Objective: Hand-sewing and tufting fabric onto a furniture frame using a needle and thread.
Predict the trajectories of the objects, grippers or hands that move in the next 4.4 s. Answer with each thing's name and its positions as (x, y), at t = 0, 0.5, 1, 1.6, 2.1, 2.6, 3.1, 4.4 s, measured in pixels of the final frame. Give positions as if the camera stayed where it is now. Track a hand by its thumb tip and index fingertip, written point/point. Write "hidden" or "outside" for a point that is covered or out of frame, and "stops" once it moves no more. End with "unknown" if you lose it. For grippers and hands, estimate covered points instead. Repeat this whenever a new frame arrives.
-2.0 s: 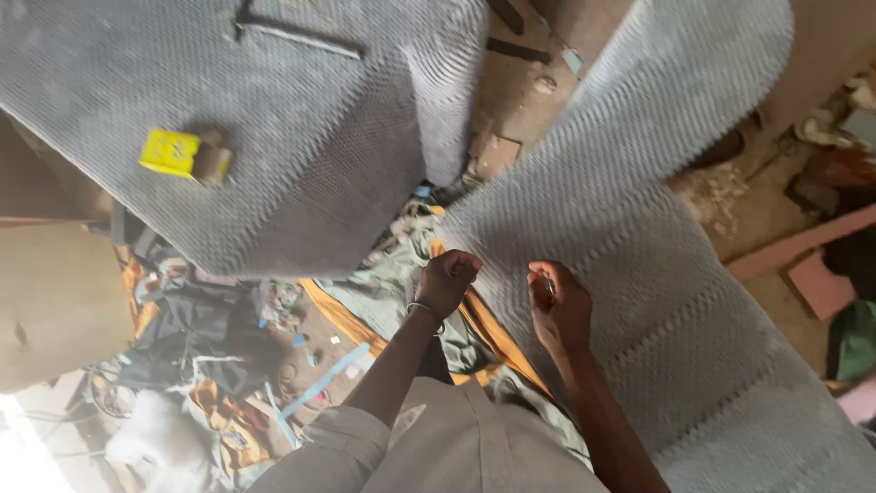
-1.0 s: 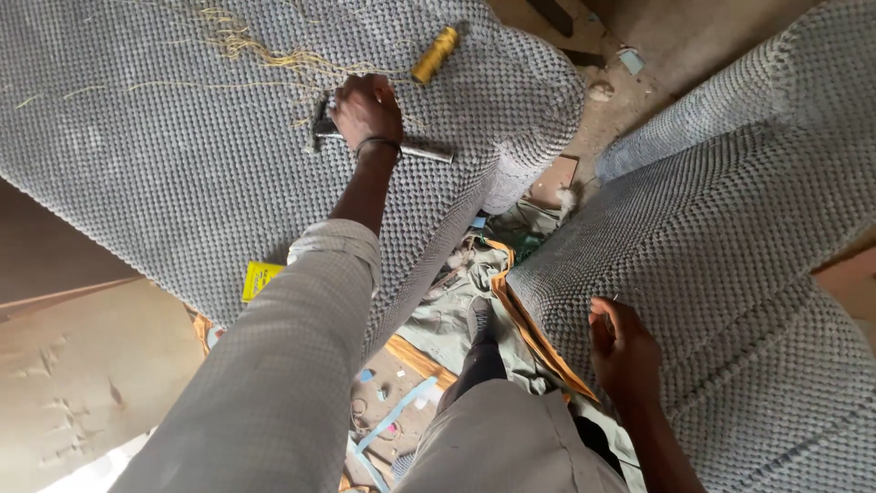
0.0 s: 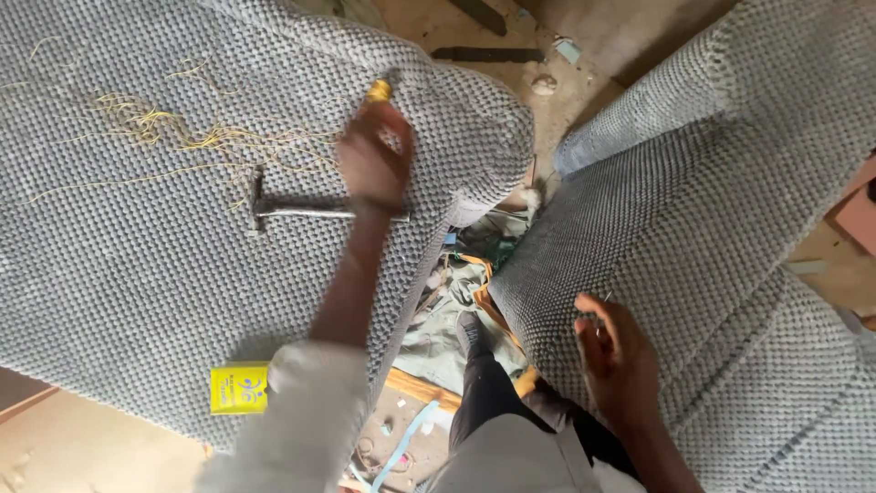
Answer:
curved metal needle: hidden hidden outside outside outside (864, 450) outside outside
strand of yellow thread: (308, 127) (585, 318) outside outside outside outside outside outside
left hand: (388, 117)/(403, 122) (680, 379)/(670, 369) (778, 437)/(757, 432) (785, 344)/(772, 352) (867, 391)/(833, 393) outside/(869, 368) outside/(857, 382) outside
right hand: (582, 321)/(581, 300) (681, 373)/(666, 364) outside outside (872, 406)/(864, 399) (845, 414)/(834, 407) outside outside

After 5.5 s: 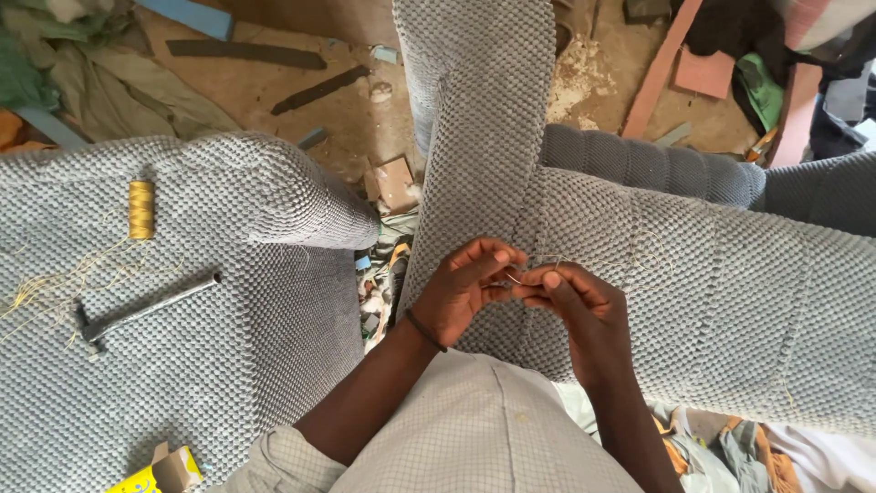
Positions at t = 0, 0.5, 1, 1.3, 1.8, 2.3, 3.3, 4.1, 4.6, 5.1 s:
curved metal needle: (531, 283) (545, 283) (571, 285) (572, 290) (570, 288) (589, 274) (695, 350) (798, 386) (867, 386) (852, 375)
strand of yellow thread: (512, 267) (526, 265) (533, 263) (535, 265) (539, 262) (559, 259) (642, 273) (738, 327) (829, 328) (826, 327)
left hand: (506, 254)/(512, 253) (513, 260)/(522, 256) (521, 269)/(530, 252) (521, 268)/(528, 258) (523, 259)/(531, 266) (542, 276)/(553, 266) (602, 288)/(619, 284) (744, 310)/(734, 305) (817, 324)/(811, 325) (827, 322)/(818, 323)
right hand: (550, 272)/(526, 276) (573, 277)/(548, 276) (609, 281)/(578, 276) (610, 287)/(578, 285) (606, 285)/(574, 282) (623, 275)/(596, 265) (704, 346)/(691, 339) (821, 396)/(793, 381) outside/(863, 380) outside/(863, 371)

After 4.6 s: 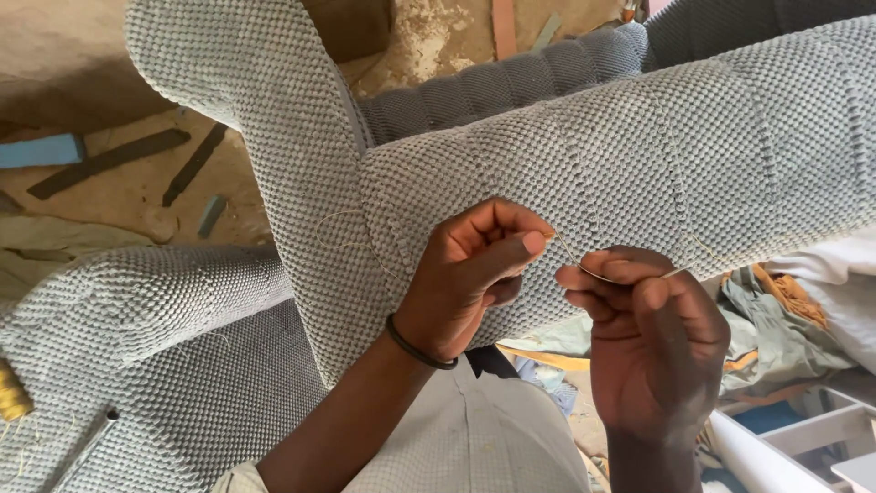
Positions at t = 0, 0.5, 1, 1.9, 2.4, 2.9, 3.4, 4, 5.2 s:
curved metal needle: (612, 281) (608, 269) (608, 278) (611, 282) (565, 280) (579, 234) (586, 209) (389, 271) hidden
strand of yellow thread: (557, 237) (557, 236) (559, 238) (559, 242) (527, 262) (464, 280) (453, 268) (383, 261) (380, 294)
left hand: (541, 240)/(543, 241) (541, 237)/(541, 239) (541, 242)/(544, 237) (546, 248)/(545, 247) (518, 256)/(511, 262) (399, 293)/(400, 297) (298, 265)/(307, 268) (379, 258)/(376, 278) (338, 260)/(388, 309)
right hand: (652, 289)/(612, 273) (655, 273)/(616, 260) (653, 279)/(616, 269) (656, 286)/(615, 274) (598, 277)/(560, 270) (611, 237)/(579, 229) (592, 207)/(586, 204) (391, 265)/(386, 267) (379, 286)/(376, 286)

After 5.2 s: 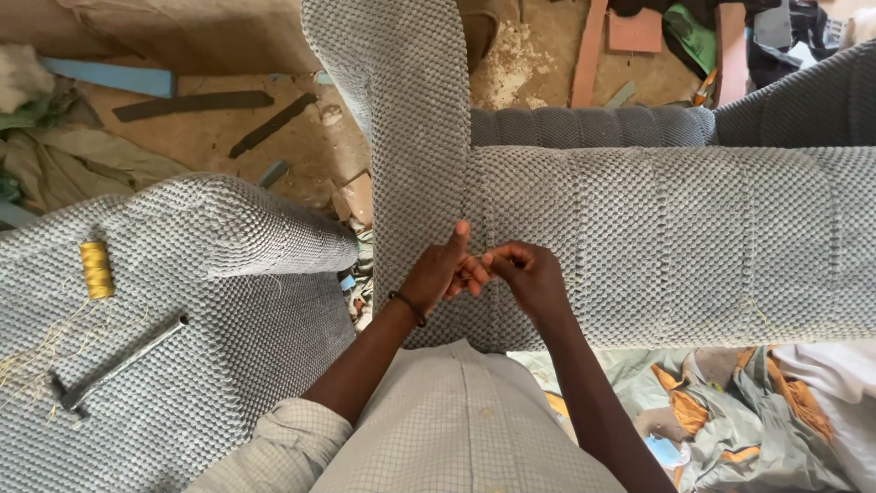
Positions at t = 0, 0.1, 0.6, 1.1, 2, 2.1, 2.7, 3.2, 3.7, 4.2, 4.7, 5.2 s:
curved metal needle: hidden hidden hidden hidden hidden hidden (490, 220) (511, 216) (506, 219) (492, 222) (486, 223) (495, 212)
strand of yellow thread: (485, 263) (488, 265) (491, 250) (472, 251) (478, 256) (470, 253) (464, 245) (474, 249) (480, 249) (476, 255) (476, 255) (461, 245)
left hand: (463, 221)/(485, 279) (453, 218)/(481, 273) (479, 255)/(477, 249) (463, 245)/(467, 244) (473, 254)/(474, 258) (467, 248)/(466, 248) (460, 241)/(460, 246) (462, 256)/(463, 253) (469, 249)/(470, 249) (475, 259)/(473, 253) (468, 252)/(470, 256) (451, 242)/(453, 245)
right hand: (484, 257)/(479, 257) (486, 253)/(484, 257) (507, 228)/(502, 231) (471, 245)/(472, 245) (477, 241)/(472, 251) (475, 247)/(471, 259) (465, 246)/(464, 239) (490, 240)/(491, 237) (487, 245)/(487, 240) (481, 249)/(480, 249) (474, 249)/(472, 248) (468, 238)/(473, 231)

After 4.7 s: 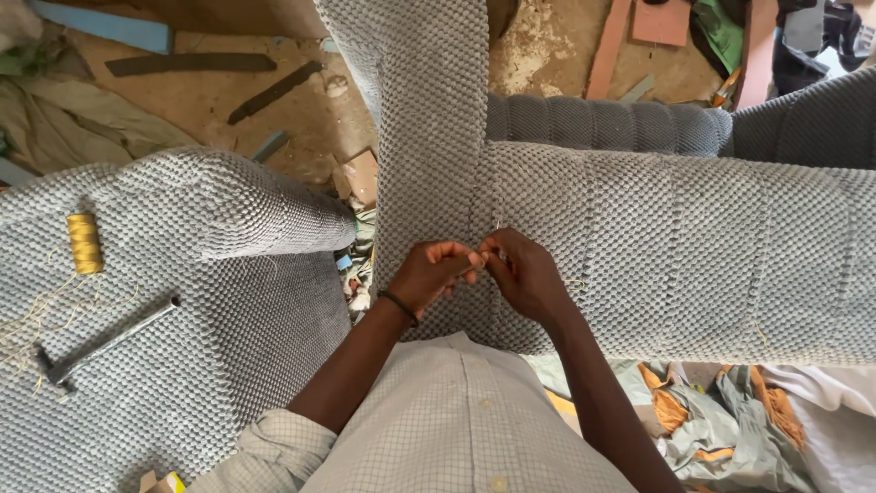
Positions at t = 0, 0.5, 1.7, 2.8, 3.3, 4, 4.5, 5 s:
curved metal needle: (497, 229) (508, 220) (582, 177) (519, 177) (516, 188) (472, 166) stops
strand of yellow thread: (483, 260) (469, 249) (529, 220) (505, 232) (506, 241) (486, 235) stops
left hand: (476, 258)/(476, 261) (458, 244)/(459, 246) (513, 264)/(485, 224) (477, 182)/(479, 160) (469, 159)/(475, 143) (472, 158)/(484, 134) (467, 158)/(477, 133) (470, 159)/(476, 137)
right hand: (482, 255)/(481, 253) (478, 246)/(484, 237) (580, 177)/(577, 169) (518, 175)/(528, 182) (522, 184)/(529, 191) (480, 183)/(488, 191) (467, 172)/(484, 173) (477, 193)/(481, 190)

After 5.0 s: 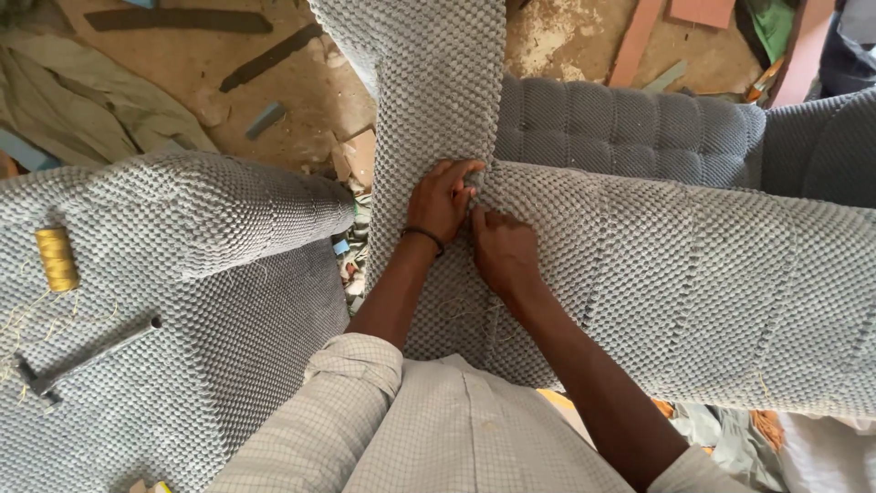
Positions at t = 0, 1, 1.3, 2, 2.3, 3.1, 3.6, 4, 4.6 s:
curved metal needle: (472, 204) (497, 156) (483, 159) (483, 148) (483, 140) (776, 149) (506, 170) (492, 170) (488, 170)
strand of yellow thread: (482, 281) hidden hidden hidden hidden (651, 196) (492, 193) (487, 196) (494, 201)
left hand: (472, 189)/(480, 164) (490, 164)/(487, 161) (487, 158)/(482, 157) (493, 155)/(494, 151) (495, 191)/(490, 158) (510, 170)/(504, 185) (463, 194)/(424, 150) (477, 205)/(420, 138) (467, 208)/(451, 154)
right hand: (477, 229)/(481, 224) (480, 182)/(494, 173) (487, 174)/(488, 161) (496, 154)/(500, 142) (500, 135)/(491, 136) (784, 143)/(777, 158) (512, 167)/(510, 167) (497, 161)/(505, 156) (489, 175)/(494, 173)

